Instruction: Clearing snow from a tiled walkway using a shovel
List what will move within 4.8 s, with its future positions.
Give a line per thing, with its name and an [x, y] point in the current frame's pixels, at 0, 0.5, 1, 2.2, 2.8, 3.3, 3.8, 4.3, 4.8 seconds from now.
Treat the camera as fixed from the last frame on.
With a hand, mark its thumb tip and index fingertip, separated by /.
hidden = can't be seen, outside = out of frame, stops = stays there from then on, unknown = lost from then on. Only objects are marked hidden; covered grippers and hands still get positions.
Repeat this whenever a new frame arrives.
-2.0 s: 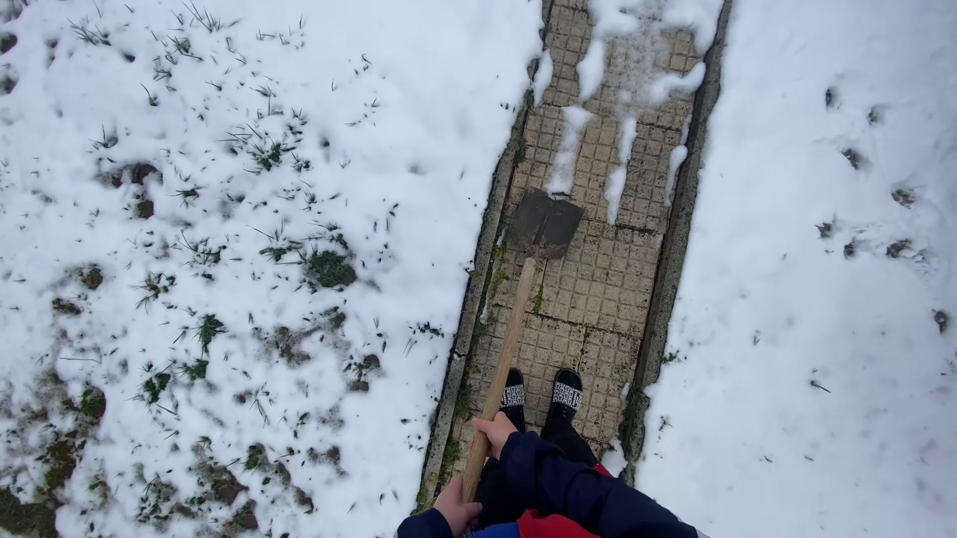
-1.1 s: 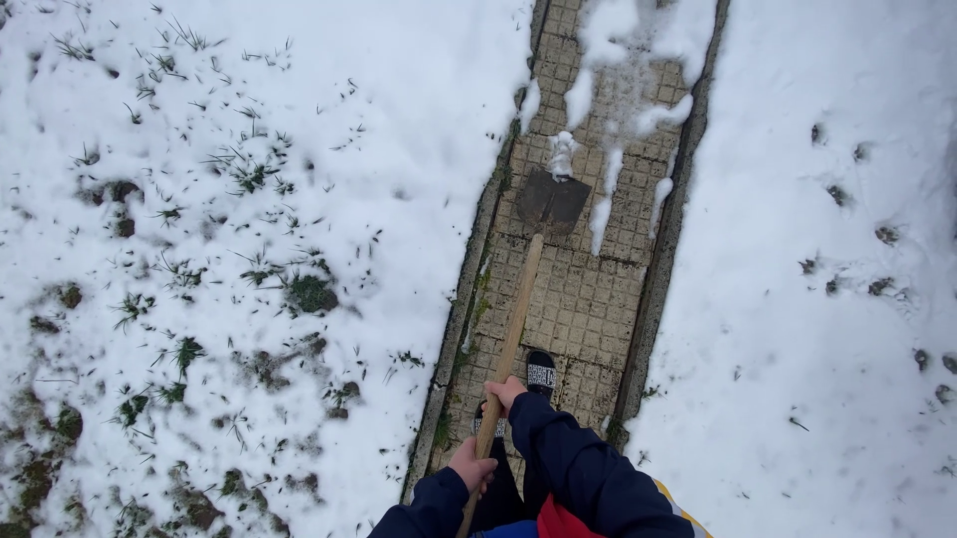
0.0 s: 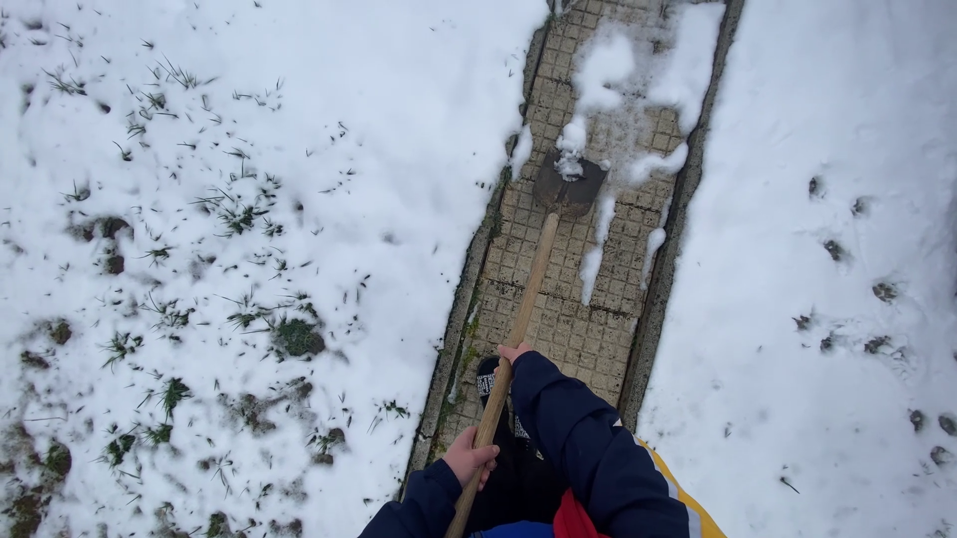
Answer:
wooden-handled metal shovel: [534, 281] [539, 244] [572, 185] [571, 152] [422, 219] [361, 285] [360, 295] [340, 286] [396, 278]
left hand: [499, 449]/[488, 442] [495, 411]/[487, 402] [550, 325]/[542, 321] [572, 332]/[560, 326] [499, 423]/[489, 422] [441, 471]/[445, 458] [438, 469]/[442, 456] [422, 480]/[427, 470] [434, 493]/[430, 479]
right hand: [498, 344]/[507, 350] [498, 314]/[509, 320] [535, 254]/[545, 259] [549, 242]/[564, 244] [443, 315]/[457, 307] [415, 369]/[429, 350] [409, 377]/[421, 351] [388, 369]/[402, 352] [404, 357]/[418, 355]

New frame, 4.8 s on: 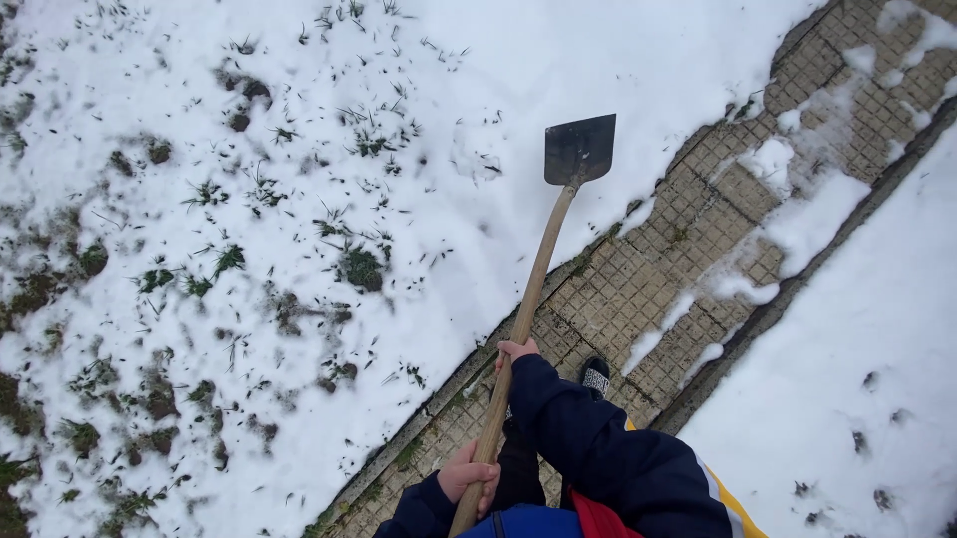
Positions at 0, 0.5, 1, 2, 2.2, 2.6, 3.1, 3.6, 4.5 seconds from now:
wooden-handled metal shovel: [537, 275] [625, 350] [618, 444] [547, 499] [546, 492] [549, 485] [568, 474] [584, 454] [633, 417]
left hand: [499, 470]/[494, 457] [537, 509]/[527, 492] outside outside outside outside outside outside outside
right hand: [498, 341]/[508, 345] [545, 405]/[548, 414] [524, 509]/[528, 519] outside outside outside [471, 534]/outside outside [549, 471]/[553, 481]

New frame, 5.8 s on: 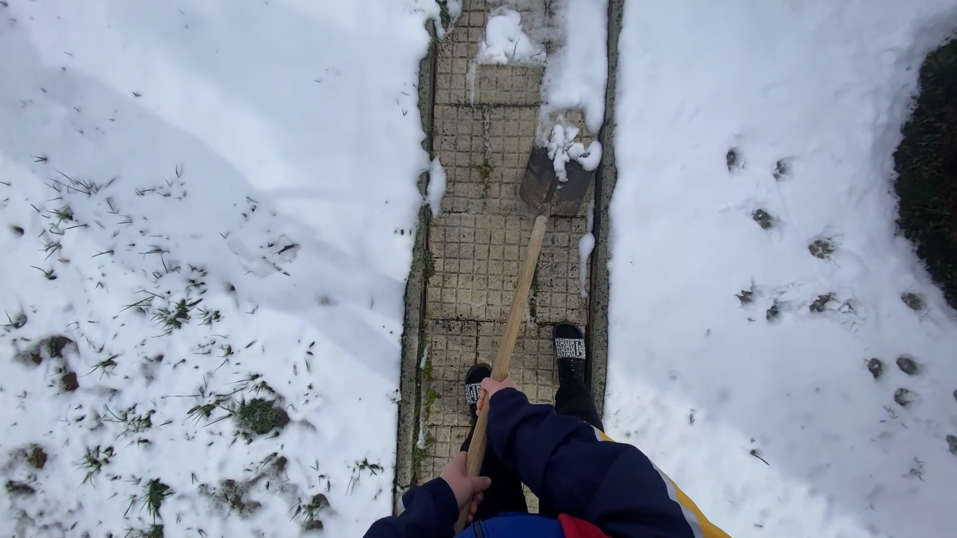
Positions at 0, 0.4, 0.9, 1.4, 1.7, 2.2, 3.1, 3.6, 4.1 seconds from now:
wooden-handled metal shovel: [525, 279] [555, 267] [570, 250] [569, 232] [572, 213] [572, 184] [552, 198] [445, 272] [346, 388]
left hand: [490, 480]/[477, 471] [562, 478]/[543, 468] [590, 450]/[578, 442] [588, 426]/[576, 417] [596, 399]/[586, 392] [601, 362]/[584, 360] [591, 418]/[576, 407] outside/[529, 522] outside
right hand: [481, 384]/[487, 389] [529, 383]/[542, 390] [553, 358]/[564, 358] [551, 338]/[558, 344] [558, 319]/[570, 319] [562, 273]/[572, 271] [553, 289]/[564, 286] [470, 357]/[477, 354] [402, 444]/[409, 438]

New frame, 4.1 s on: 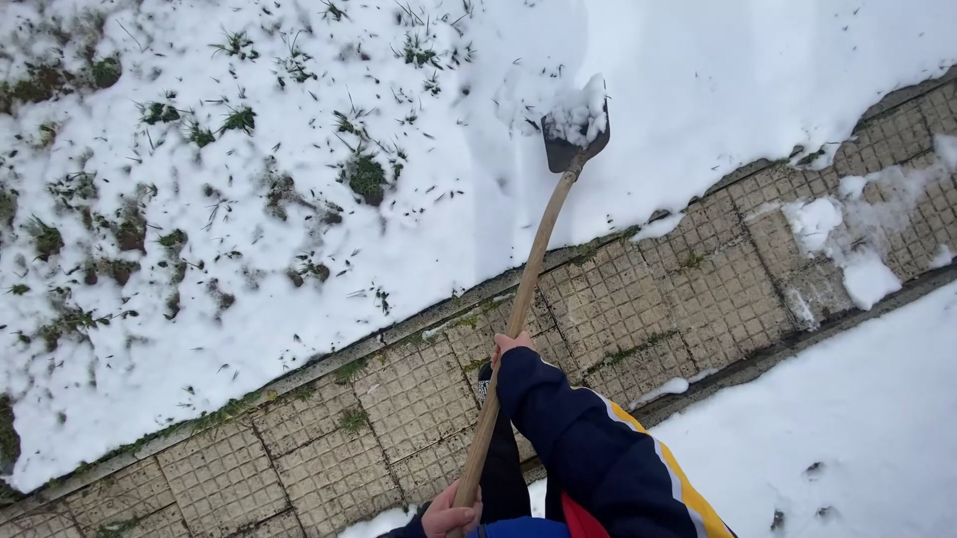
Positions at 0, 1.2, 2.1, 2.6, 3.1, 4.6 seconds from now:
wooden-handled metal shovel: [532, 266] [537, 240] [686, 314] [731, 310] [759, 282] [853, 231]
left hand: [473, 512]/[481, 498] [459, 484]/[471, 484] [522, 480]/[525, 458] [609, 448]/[601, 429] [642, 400]/[633, 384] [729, 329]/[720, 313]
right hand: [498, 338]/[507, 341] [496, 322]/[519, 323] [600, 349]/[604, 360] [642, 338]/[650, 349] [666, 306]/[673, 316] [755, 265]/[760, 270]

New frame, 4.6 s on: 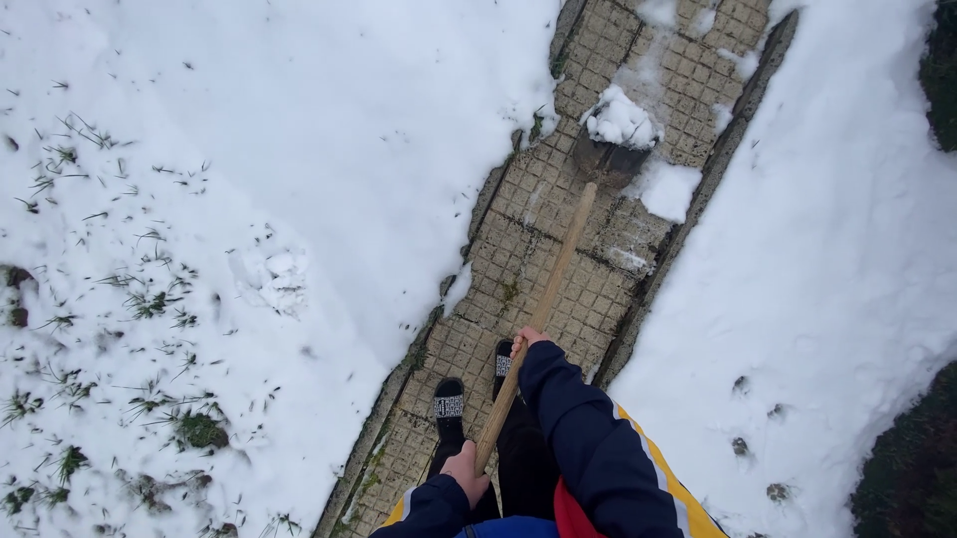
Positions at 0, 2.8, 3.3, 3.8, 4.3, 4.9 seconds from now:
wooden-handled metal shovel: [565, 254] [358, 431] [352, 433] [368, 415] [476, 372] [558, 370]
right hand: [517, 329]/[522, 334] outside/[407, 532] outside [379, 537]/[386, 536] [433, 479]/[441, 489] [490, 443]/[499, 452]

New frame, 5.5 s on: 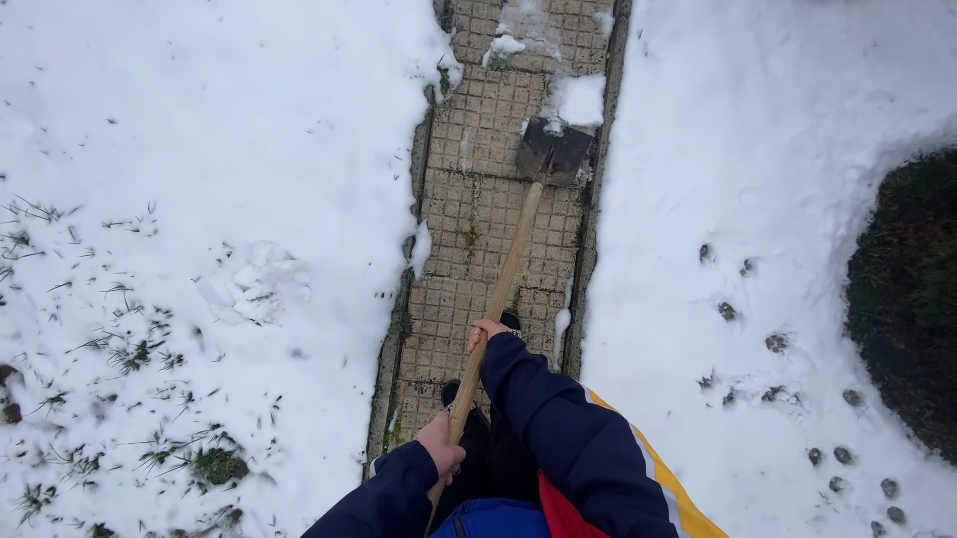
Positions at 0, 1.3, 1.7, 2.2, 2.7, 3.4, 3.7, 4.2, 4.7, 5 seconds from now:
wooden-handled metal shovel: [513, 260] [530, 233] [535, 211] [537, 201] [527, 187] [370, 246] [296, 307] [244, 373] [238, 377] [247, 368]
left hand: [458, 454]/[452, 435] [489, 422]/[484, 397] [501, 392]/[495, 378] [507, 379]/[499, 366] [504, 382]/[499, 366] [422, 468]/[420, 456] [373, 520]/[381, 501] outside outside outside
right hand: [471, 320]/[479, 331] [486, 311]/[491, 316] [494, 287]/[499, 291] [499, 279]/[505, 283] [495, 277]/[503, 280] [390, 344]/[403, 337] [343, 394]/[356, 378] [308, 433]/[319, 426] [298, 447]/[308, 435] [305, 438]/[317, 425]

